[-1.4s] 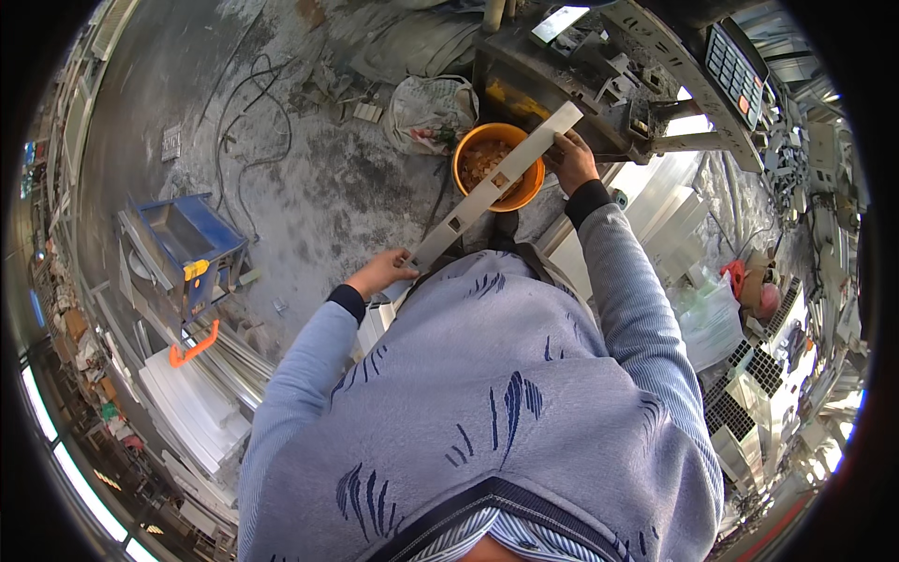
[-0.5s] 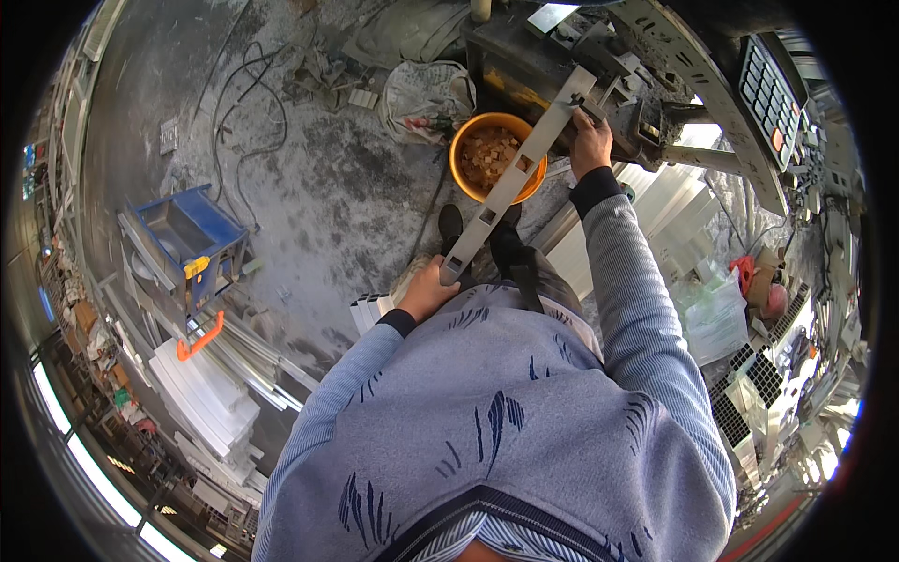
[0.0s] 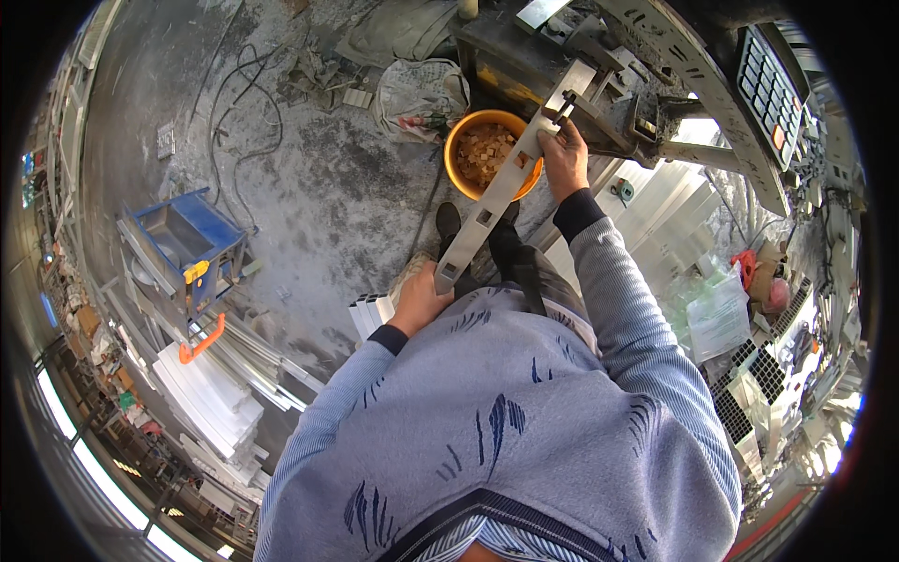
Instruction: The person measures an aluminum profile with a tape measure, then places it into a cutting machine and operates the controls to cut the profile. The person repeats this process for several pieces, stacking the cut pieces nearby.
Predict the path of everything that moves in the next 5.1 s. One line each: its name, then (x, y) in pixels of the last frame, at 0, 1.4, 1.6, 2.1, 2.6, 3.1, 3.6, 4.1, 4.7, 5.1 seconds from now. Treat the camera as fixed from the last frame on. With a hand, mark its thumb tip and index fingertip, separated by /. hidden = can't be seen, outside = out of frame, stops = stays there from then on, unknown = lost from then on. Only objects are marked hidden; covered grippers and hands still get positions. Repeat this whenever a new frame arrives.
aluminum profile with square holes: (517, 169) (525, 152) (527, 152) (534, 150) (545, 148) (536, 164) (527, 171) (527, 167) (526, 167) (486, 202)
left hand: (450, 290)/(436, 268) (494, 244)/(478, 223) (493, 241)/(481, 222) (501, 242)/(488, 223) (509, 240)/(494, 222) (500, 217)/(506, 215) (453, 187)/(501, 215) (474, 180)/(509, 210) (487, 185)/(507, 217) (430, 302)/(430, 299)
right hand: (538, 132)/(541, 112) (641, 156)/(650, 140) (640, 149)/(651, 127) (639, 155)/(652, 127) (644, 151)/(657, 125) (551, 118)/(553, 109) (554, 96)/(553, 102) (551, 95)/(546, 103) (549, 88)/(543, 97) (466, 194)/(464, 195)

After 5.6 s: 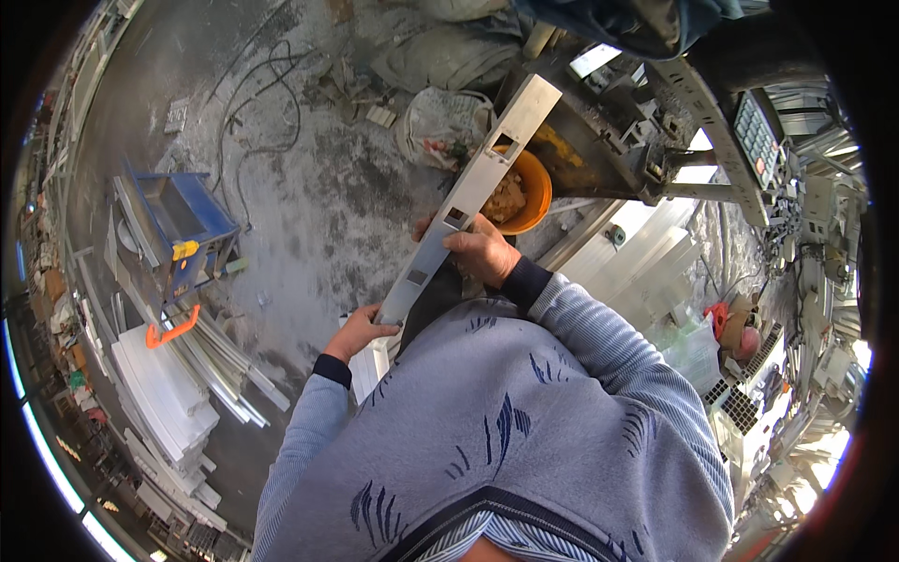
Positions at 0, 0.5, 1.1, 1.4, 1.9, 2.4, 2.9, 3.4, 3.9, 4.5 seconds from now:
aluminum profile with square holes: (466, 200) (503, 61) (523, 35) (486, 64) (361, 235) (381, 250) (407, 245) (387, 239) (391, 215) (286, 125)
tape measure: (615, 235) (615, 235) (615, 235) (615, 235) (615, 235) (615, 235) (599, 230) (602, 226) (551, 259) (401, 204)
left hand: (397, 333)/(396, 315) (429, 255)/(427, 229) (456, 174)/(424, 160) (420, 199)/(391, 189) (297, 302)/(284, 283) (306, 288)/(287, 271) (363, 288)/(335, 277) (336, 281)/(314, 275) (349, 275)/(339, 277) (368, 209)/(360, 182)
right hand: (447, 242)/(425, 222) (504, 123)/(465, 52) (576, 250)/(576, 240) (570, 276)/(571, 267) (569, 312)/(572, 306) (594, 254)/(603, 250) (594, 238)/(599, 236) (590, 231)/(598, 221) (535, 257)/(535, 247) (408, 220)/(391, 187)

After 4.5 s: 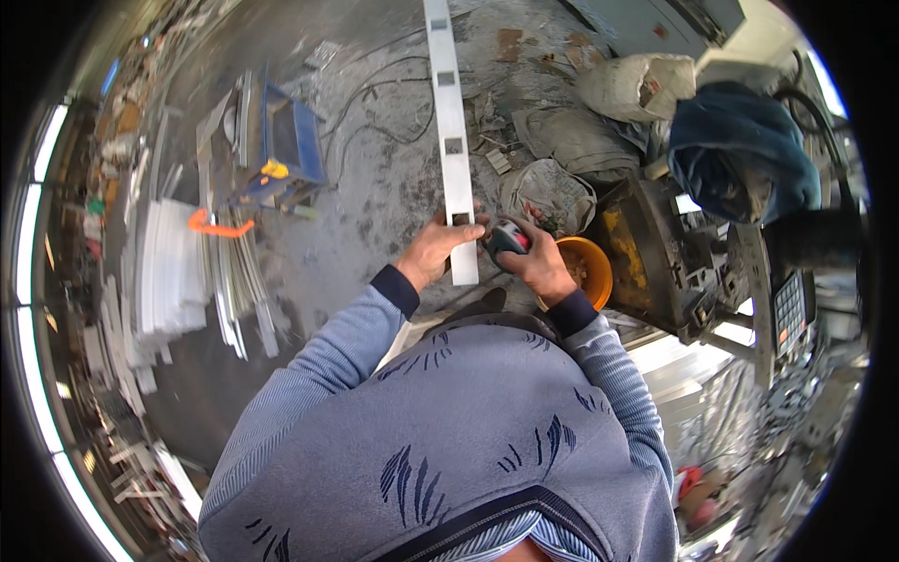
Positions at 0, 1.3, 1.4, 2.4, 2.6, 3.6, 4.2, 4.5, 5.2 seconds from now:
aluminum profile with square holes: (449, 126) (383, 155) (379, 155) (320, 129) (318, 132) (334, 125) (343, 125) (346, 127) (349, 131)
tape measure: (507, 240) (613, 296) (613, 301) (592, 308) (594, 305) (604, 298) stops
left hand: (478, 229)/(478, 206) (383, 200)/(420, 168) (378, 200)/(413, 164) (394, 195)/(391, 135) (389, 195)/(389, 134) (398, 180)/(403, 129) (407, 180)/(407, 131) (409, 184)/(410, 133) (414, 185)/(413, 137)
right hand: (503, 255)/(500, 223) (608, 306)/(606, 278) (607, 310)/(605, 281) (588, 308)/(589, 277) (589, 305)/(590, 273) (597, 297)/(600, 265) (604, 295)/(609, 263) stops

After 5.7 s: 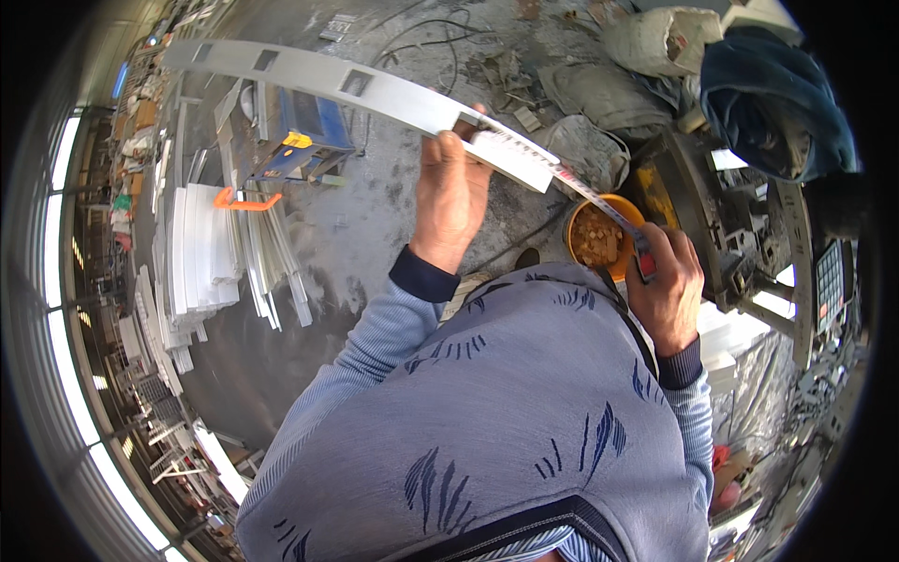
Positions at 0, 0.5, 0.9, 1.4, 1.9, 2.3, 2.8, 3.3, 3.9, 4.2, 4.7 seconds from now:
aluminum profile with square holes: (360, 84) (356, 63) (359, 66) (364, 61) (367, 59) (370, 61) (382, 56) (388, 52) (402, 43) (405, 39) (380, 53)
tape measure: (643, 260) (626, 247) (620, 248) (620, 249) (621, 251) (621, 252) (615, 260) (613, 266) (619, 266) (623, 265) (629, 262)
left hand: (441, 138)/(438, 92) (508, 167)/(485, 107) (509, 169)/(485, 110) (507, 172)/(484, 110) (511, 173)/(489, 109) (516, 166)/(492, 112) (513, 161)/(494, 123) (512, 162)/(496, 129) (523, 177)/(510, 129) (514, 168)/(510, 123) (526, 166)/(516, 115)
right hand: (638, 261)/(645, 225) (618, 246)/(621, 210) (611, 243)/(616, 210) unknown

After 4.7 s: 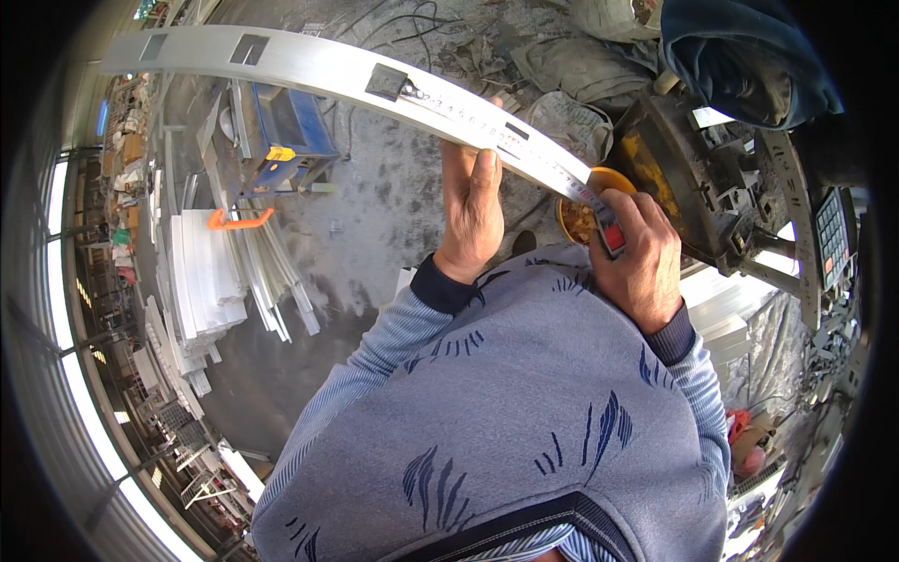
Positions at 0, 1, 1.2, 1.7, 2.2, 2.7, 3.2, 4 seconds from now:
aluminum profile with square holes: (320, 65) (312, 67) (313, 68) (319, 74) (387, 101) (391, 138) (369, 161) (391, 164)
tape measure: (611, 235) (620, 221) (623, 223) (622, 229) (616, 228) (641, 209) (710, 208) (704, 226)
left hand: (483, 151)/(468, 100) (482, 141)/(459, 87) (485, 144)/(467, 90) (495, 157)/(471, 100) (433, 128)/(415, 109) (415, 145)/(388, 121) (389, 180)/(376, 137) (400, 188)/(399, 146)
right hand: (603, 235)/(608, 194) (616, 218)/(621, 179) (618, 218)/(624, 181) (616, 225)/(624, 191) (601, 232)/(608, 197) (628, 217)/(637, 182) (706, 214)/(707, 178) (703, 230)/(698, 199)

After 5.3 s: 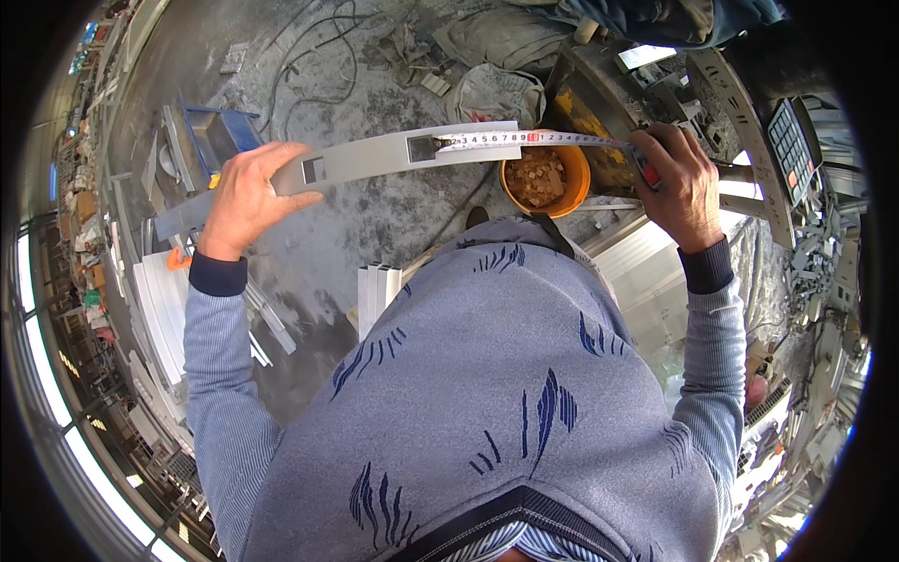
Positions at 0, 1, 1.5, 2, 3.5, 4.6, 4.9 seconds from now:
aluminum profile with square holes: (298, 174) (312, 178) (339, 166) (342, 162) (414, 208) (524, 193) (522, 204)
tape measure: (646, 170) (646, 188) (602, 198) (604, 195) (604, 293) (600, 304) (598, 302)
left hand: (312, 197)/(305, 151) (331, 197)/(322, 155) (368, 184)/(364, 144) (371, 181)/(367, 138) (399, 242)/(387, 229) (469, 203)/(483, 177) (476, 191)/(493, 177)
right hand: (643, 168)/(637, 136) (643, 183)/(639, 153) (600, 194)/(591, 165) (602, 191)/(593, 163) (589, 294)/(601, 285) (603, 298)/(604, 299) (600, 298)/(604, 304)

